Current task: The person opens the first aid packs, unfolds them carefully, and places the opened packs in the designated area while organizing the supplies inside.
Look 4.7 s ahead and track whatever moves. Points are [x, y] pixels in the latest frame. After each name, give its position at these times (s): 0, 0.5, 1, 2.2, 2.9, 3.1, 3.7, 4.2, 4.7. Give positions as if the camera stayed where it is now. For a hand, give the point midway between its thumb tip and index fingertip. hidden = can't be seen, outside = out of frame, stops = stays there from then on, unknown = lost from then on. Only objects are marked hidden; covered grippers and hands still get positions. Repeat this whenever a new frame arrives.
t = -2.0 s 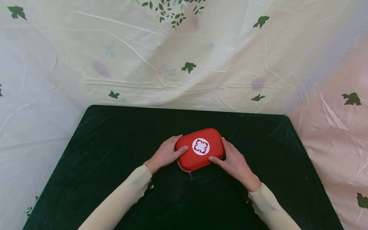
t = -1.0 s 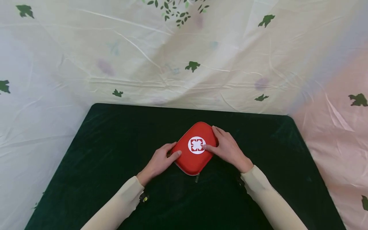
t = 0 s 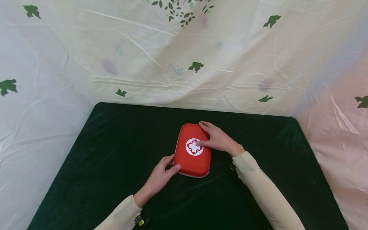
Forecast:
red first aid case: [193, 150] [193, 152] [193, 152] [194, 150] [197, 150] [198, 150] [201, 152] [205, 152] [208, 152]
left hand: [179, 160] [177, 160] [178, 145] [182, 139] [189, 134] [193, 133] [210, 134] [196, 135] [185, 144]
right hand: [198, 134] [198, 134] [207, 137] [208, 151] [210, 148] [210, 147] [219, 144] [231, 146] [238, 145]

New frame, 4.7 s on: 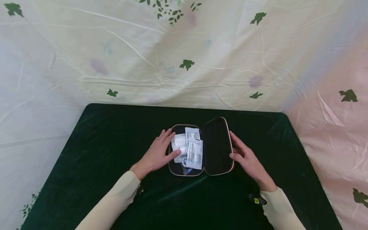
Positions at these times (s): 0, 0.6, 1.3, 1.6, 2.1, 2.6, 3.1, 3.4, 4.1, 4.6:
silver-white sachet: [194, 154] [194, 154] [194, 154] [194, 154] [194, 154] [194, 154] [194, 154] [196, 154] [200, 153] [203, 151]
left hand: [178, 142] [177, 152] unknown
right hand: [230, 142] [235, 138] [232, 142] [231, 142] [224, 142] [213, 144] [207, 145] [204, 146] [205, 146] [209, 144]

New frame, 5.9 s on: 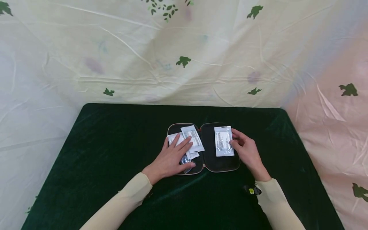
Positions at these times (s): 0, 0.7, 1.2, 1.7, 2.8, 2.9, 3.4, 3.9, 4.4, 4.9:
silver-white sachet: [224, 141] [229, 138] [230, 138] [228, 139] [223, 140] [221, 140] [218, 141] [216, 141] stops
left hand: [195, 153] [204, 154] [204, 157] unknown
right hand: [232, 134] [236, 131] [237, 131] [234, 132] [228, 134] [228, 134] [224, 135] stops

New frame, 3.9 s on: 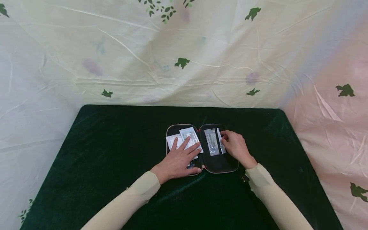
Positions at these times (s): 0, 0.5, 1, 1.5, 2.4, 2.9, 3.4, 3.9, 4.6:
right hand: [222, 136] [222, 137] [222, 138] [221, 140] [220, 142] [220, 141] [217, 137] [206, 137] [200, 138]

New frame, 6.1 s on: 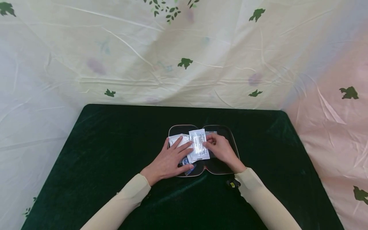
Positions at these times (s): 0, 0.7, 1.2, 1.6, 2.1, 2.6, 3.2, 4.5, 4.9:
silver-white sachet: [200, 144] [206, 143] [213, 142] [221, 141] [229, 140] [231, 141] [230, 142] [227, 143] [225, 144]
left hand: [194, 157] [195, 156] [200, 155] [203, 157] unknown
right hand: [205, 141] [213, 140] [220, 138] [228, 137] [235, 137] [237, 137] [235, 138] [232, 136] [229, 137]

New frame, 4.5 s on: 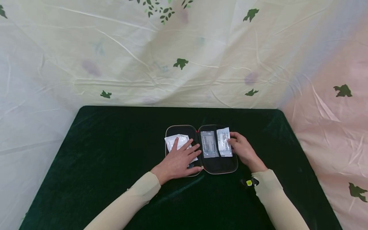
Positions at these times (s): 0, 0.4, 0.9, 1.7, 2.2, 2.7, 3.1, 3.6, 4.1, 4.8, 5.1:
silver-white sachet: [224, 142] [222, 144] [221, 144] [220, 144] [217, 144] [215, 144] [213, 144] stops
right hand: [228, 136] [226, 137] [224, 136] [226, 136] [223, 135] [221, 135] stops

